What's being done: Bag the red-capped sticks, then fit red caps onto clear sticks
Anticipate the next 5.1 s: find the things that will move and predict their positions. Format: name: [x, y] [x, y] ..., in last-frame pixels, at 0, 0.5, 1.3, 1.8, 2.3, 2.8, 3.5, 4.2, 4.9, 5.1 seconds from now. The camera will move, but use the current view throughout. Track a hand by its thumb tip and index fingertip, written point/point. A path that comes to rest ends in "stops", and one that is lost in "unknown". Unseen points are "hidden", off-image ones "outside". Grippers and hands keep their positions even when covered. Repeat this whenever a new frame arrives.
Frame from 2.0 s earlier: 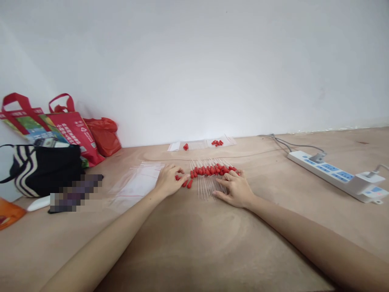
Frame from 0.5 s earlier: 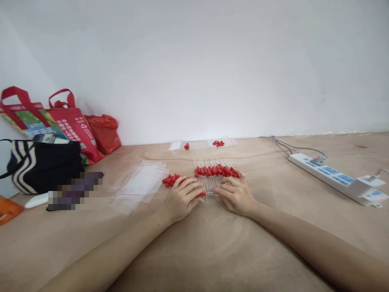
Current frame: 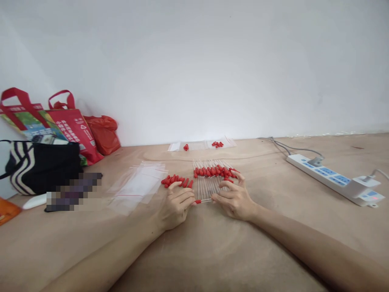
red rubber cap: [198, 202] [168, 175] [160, 183] [160, 183] [160, 183] [160, 183] [160, 183] hidden hidden hidden
clear stick: [207, 200] [216, 180] hidden hidden hidden hidden hidden hidden hidden hidden
red rubber cap: hidden hidden hidden hidden [190, 168] [201, 190] [201, 198] [160, 172] hidden hidden
clear stick: hidden hidden hidden hidden [196, 163] [212, 190] [209, 197] [220, 180] hidden hidden
left hand: [195, 200]/[197, 204] [165, 178]/[168, 176] [157, 175]/[159, 180] [191, 175]/[190, 172] [189, 171]/[192, 168] [195, 193]/[200, 189] [200, 197]/[200, 201] [160, 174]/[158, 169] [165, 173]/[165, 175] [183, 174]/[183, 176]
right hand: [216, 197]/[212, 200] [227, 183]/[223, 183] [215, 189]/[217, 186] [229, 177]/[229, 187] [228, 179]/[225, 181] [216, 192]/[211, 184] [216, 197]/[214, 198] [226, 182]/[222, 182] [215, 192]/[218, 182] [221, 183]/[221, 182]

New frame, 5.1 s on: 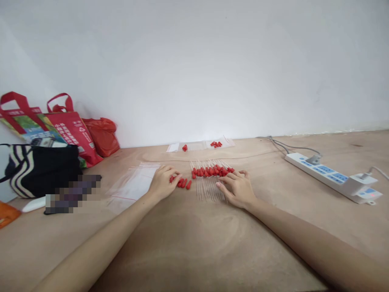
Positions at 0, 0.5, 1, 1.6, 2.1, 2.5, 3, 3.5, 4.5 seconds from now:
red rubber cap: hidden hidden [195, 186] [199, 195] [177, 187] [158, 174] hidden hidden hidden
clear stick: hidden hidden [206, 182] [207, 194] [221, 182] [216, 184] hidden hidden hidden
left hand: [181, 175]/[180, 177] [208, 174]/[206, 172] [191, 191]/[193, 190] [202, 198]/[204, 194] [174, 188]/[179, 185] [160, 176]/[156, 170] [160, 176]/[160, 176] [198, 178]/[198, 176] [191, 191]/[193, 189]
right hand: [218, 184]/[219, 182] [228, 175]/[226, 181] [216, 191]/[212, 175] [212, 195]/[208, 194] [227, 184]/[223, 183] [220, 179]/[218, 180] [210, 191]/[214, 184] [225, 176]/[226, 179] [216, 190]/[220, 168]

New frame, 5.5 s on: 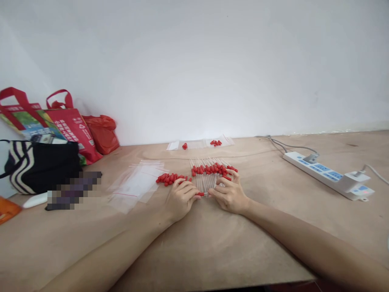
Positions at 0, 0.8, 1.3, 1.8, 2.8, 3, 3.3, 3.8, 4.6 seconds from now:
red rubber cap: [200, 194] [175, 182] [158, 172] hidden hidden hidden hidden hidden hidden
clear stick: [207, 194] [214, 180] [210, 181] hidden hidden hidden hidden hidden hidden
red rubber cap: hidden hidden hidden hidden [205, 166] [199, 163] [195, 182] [196, 189] [197, 199]
clear stick: hidden hidden hidden hidden hidden [206, 159] [206, 174] [208, 189] [204, 197]
left hand: [201, 195]/[200, 195] [175, 183]/[179, 181] [157, 173]/[155, 170] [154, 172]/[155, 176] [209, 169]/[209, 168] [201, 166]/[203, 164] [190, 186]/[194, 184] [197, 194]/[201, 184] [195, 198]/[198, 201]
right hand: [210, 193]/[211, 193] [219, 182]/[216, 182] [213, 176]/[211, 179] [204, 190]/[209, 180] [221, 181]/[224, 177] [222, 180]/[223, 176] [213, 187]/[213, 168] [211, 190]/[206, 188] [213, 197]/[207, 197]

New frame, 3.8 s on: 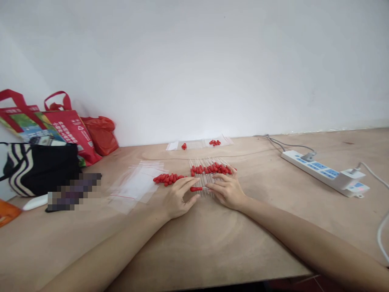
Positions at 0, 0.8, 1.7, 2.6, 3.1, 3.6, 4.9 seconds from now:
red rubber cap: [196, 189] [196, 198] [157, 171] hidden hidden hidden hidden
clear stick: [207, 188] [204, 197] [209, 178] hidden hidden hidden hidden
red rubber cap: hidden hidden hidden hidden hidden [197, 186] [198, 199]
clear stick: hidden hidden hidden hidden hidden [208, 183] [206, 197]
left hand: [196, 194]/[200, 183] [194, 198]/[197, 200] [157, 174]/[154, 170] [191, 173]/[188, 173] [199, 169]/[200, 169] [189, 190]/[194, 189] [197, 198]/[200, 201]
right hand: [210, 189]/[205, 187] [212, 196]/[207, 197] [212, 178]/[211, 181] [227, 173]/[225, 175] [228, 173]/[225, 174] [214, 190]/[209, 176] [213, 197]/[211, 198]

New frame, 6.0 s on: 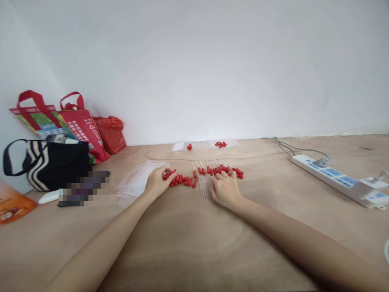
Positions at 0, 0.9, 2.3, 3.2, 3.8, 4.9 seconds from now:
red rubber cap: hidden [202, 170] [201, 190] [179, 182] [165, 171] hidden
clear stick: hidden hidden [214, 189] [220, 181] [215, 184] hidden
left hand: [174, 174]/[172, 173] [207, 173]/[203, 170] [197, 193]/[202, 189] [175, 184]/[179, 180] [168, 174]/[166, 173] [203, 167]/[196, 167]
right hand: [213, 184]/[213, 184] [237, 178]/[234, 178] [218, 190]/[215, 188] [228, 185]/[225, 184] [215, 184]/[216, 184] [230, 178]/[230, 181]

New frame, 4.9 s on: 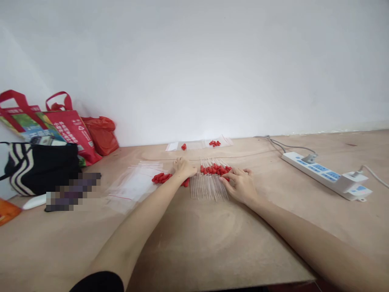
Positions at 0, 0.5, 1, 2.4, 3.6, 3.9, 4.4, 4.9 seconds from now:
red rubber cap: hidden [190, 187] [194, 195] [163, 169] hidden hidden hidden hidden
clear stick: hidden [203, 184] [202, 194] [213, 182] hidden hidden hidden hidden
red rubber cap: [186, 175] [186, 175] [186, 175] [186, 175] [189, 164] [195, 190] [197, 199] [173, 184]
clear stick: [183, 167] [183, 167] [183, 167] [183, 167] [202, 162] [206, 190] [205, 198] [217, 173]
left hand: [197, 167]/[190, 168] [190, 188]/[188, 188] [197, 198]/[197, 192] [165, 171]/[161, 169] [191, 167]/[188, 167] [195, 191]/[194, 191] [197, 199]/[197, 200] [170, 185]/[174, 183]
right hand: [222, 177]/[223, 180] [212, 190]/[211, 176] [208, 195]/[206, 193] [217, 183]/[214, 181] [221, 179]/[218, 170] [210, 191]/[206, 182] [212, 198]/[209, 198] [228, 178]/[224, 179]

